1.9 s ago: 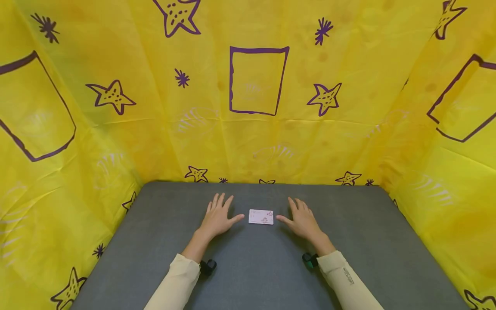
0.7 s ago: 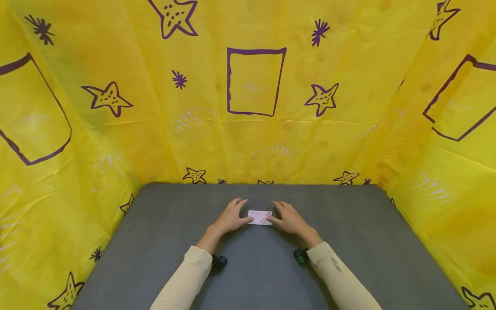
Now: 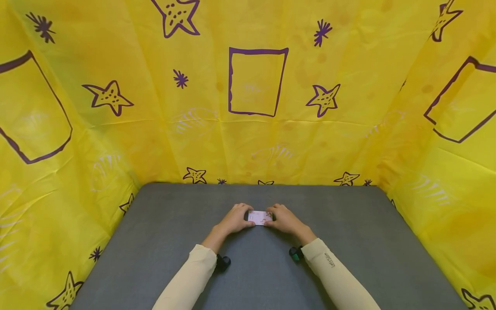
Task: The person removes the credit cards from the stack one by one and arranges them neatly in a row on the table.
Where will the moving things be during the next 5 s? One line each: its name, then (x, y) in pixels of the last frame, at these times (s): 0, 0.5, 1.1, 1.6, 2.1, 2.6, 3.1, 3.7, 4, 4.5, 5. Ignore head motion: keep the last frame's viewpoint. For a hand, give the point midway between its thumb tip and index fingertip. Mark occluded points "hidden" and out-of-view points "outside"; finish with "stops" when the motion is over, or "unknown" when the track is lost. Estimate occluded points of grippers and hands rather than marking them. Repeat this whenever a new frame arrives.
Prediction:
pink credit card: (260, 218) (259, 218) (259, 217) (259, 217) (258, 217) (253, 219) (246, 224) (233, 226) (223, 228) (206, 233) (195, 235)
left hand: (251, 218) (252, 221) (252, 220) (252, 221) (249, 221) (244, 224) (237, 229) (222, 232) (211, 234) (193, 238) (182, 240)
right hand: (262, 220) (263, 221) (262, 222) (263, 222) (261, 223) (259, 226) (253, 229) (239, 232) (228, 234) (211, 238) (200, 241)

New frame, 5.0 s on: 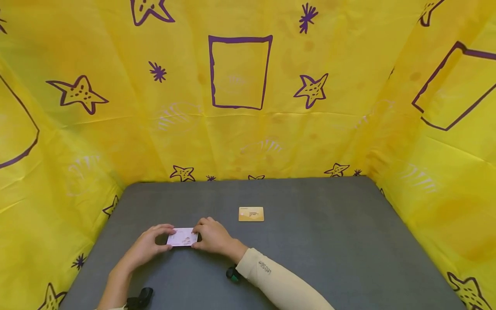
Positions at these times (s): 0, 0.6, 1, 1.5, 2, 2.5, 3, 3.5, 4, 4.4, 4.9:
pink credit card: (182, 237) (175, 241) stops
left hand: (169, 242) (163, 248) (161, 249) (161, 250) (161, 251) (161, 252) (161, 252) (161, 252) (162, 251) (164, 236) (174, 219)
right hand: (188, 242) (180, 247) (179, 249) (180, 249) (181, 251) (181, 252) (181, 251) (181, 251) (181, 249) (191, 238) (208, 223)

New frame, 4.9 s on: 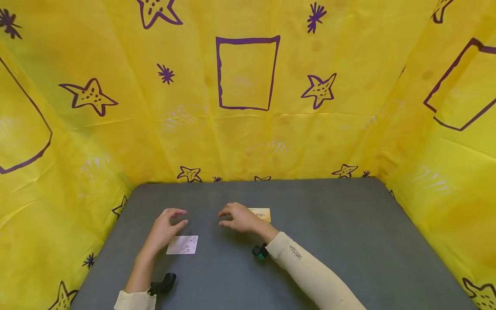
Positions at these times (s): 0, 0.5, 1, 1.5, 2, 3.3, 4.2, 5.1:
left hand: (182, 220) (197, 210) (218, 211) (233, 212) (240, 215) (247, 220) stops
right hand: (215, 224) (227, 216) (243, 213) (255, 213) (259, 214) (260, 219) stops

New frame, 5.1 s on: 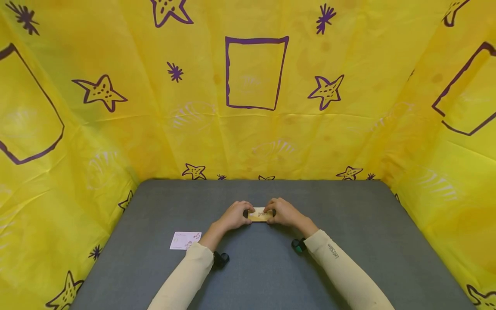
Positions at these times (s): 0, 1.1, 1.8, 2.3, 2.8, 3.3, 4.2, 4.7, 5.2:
yellow credit card: (259, 214) (258, 214) (258, 213) (256, 214) (253, 216) (249, 219) (236, 224) (230, 225) (225, 227)
left hand: (251, 219) (248, 218) (246, 218) (245, 219) (242, 221) (237, 221) (224, 227) (218, 228) (213, 231)
right hand: (263, 219) (262, 219) (261, 217) (259, 218) (257, 221) (252, 221) (240, 226) (234, 228) (229, 231)

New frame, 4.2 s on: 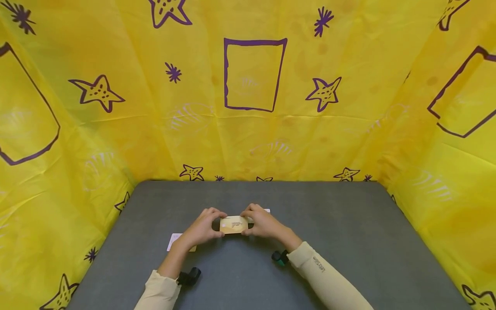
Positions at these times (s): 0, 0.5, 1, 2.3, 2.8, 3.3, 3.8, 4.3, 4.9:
yellow credit card: (234, 225) (228, 226) (222, 228) (216, 235) (215, 237) (212, 241) stops
left hand: (222, 228) (216, 229) (211, 232) (203, 239) (203, 242) (199, 244) stops
right hand: (238, 228) (232, 229) (227, 232) (220, 239) (219, 241) (216, 245) (215, 246) stops

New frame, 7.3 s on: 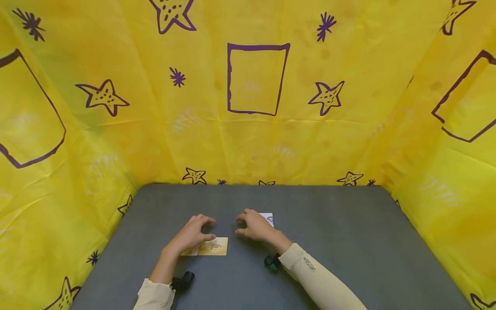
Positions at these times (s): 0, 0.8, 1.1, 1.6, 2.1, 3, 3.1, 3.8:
left hand: (212, 232) (234, 218) (239, 219) (247, 220) (251, 222) stops
right hand: (232, 229) (258, 213) (260, 214) (262, 219) (261, 222) stops

